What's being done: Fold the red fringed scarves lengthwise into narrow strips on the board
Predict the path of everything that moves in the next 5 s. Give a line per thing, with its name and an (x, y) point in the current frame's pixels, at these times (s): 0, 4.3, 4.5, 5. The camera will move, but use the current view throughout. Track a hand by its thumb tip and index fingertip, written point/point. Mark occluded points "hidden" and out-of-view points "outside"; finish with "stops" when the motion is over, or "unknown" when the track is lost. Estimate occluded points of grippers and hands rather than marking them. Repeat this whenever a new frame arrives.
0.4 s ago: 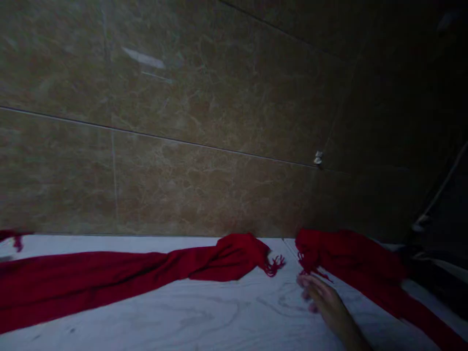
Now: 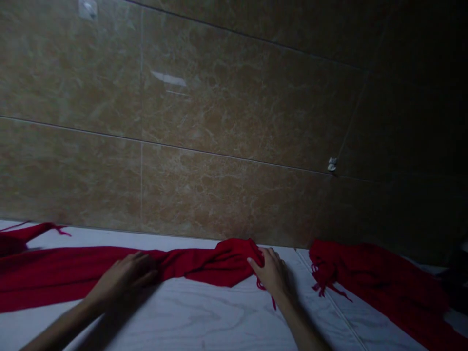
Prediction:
red fringed scarf: (135, 268) (202, 289) (210, 292) (205, 289)
left hand: (154, 270)/(154, 269) (194, 271)/(200, 259) (195, 279)/(201, 264) (195, 280)/(201, 265)
right hand: (254, 260)/(255, 254) (324, 306)/(320, 312) (369, 315)/(359, 317) (313, 281)/(313, 281)

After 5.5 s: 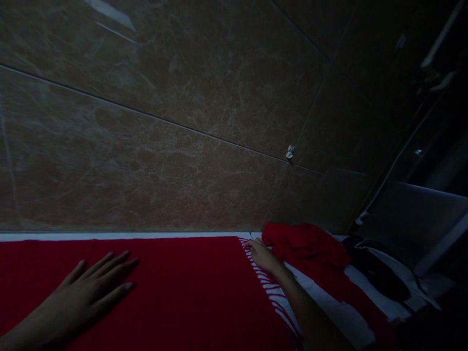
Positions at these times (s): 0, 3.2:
red fringed scarf: (132, 294) outside
left hand: (122, 287)/(134, 262) (132, 284)/(136, 262)
right hand: (251, 250)/(252, 249) (247, 268)/(250, 260)

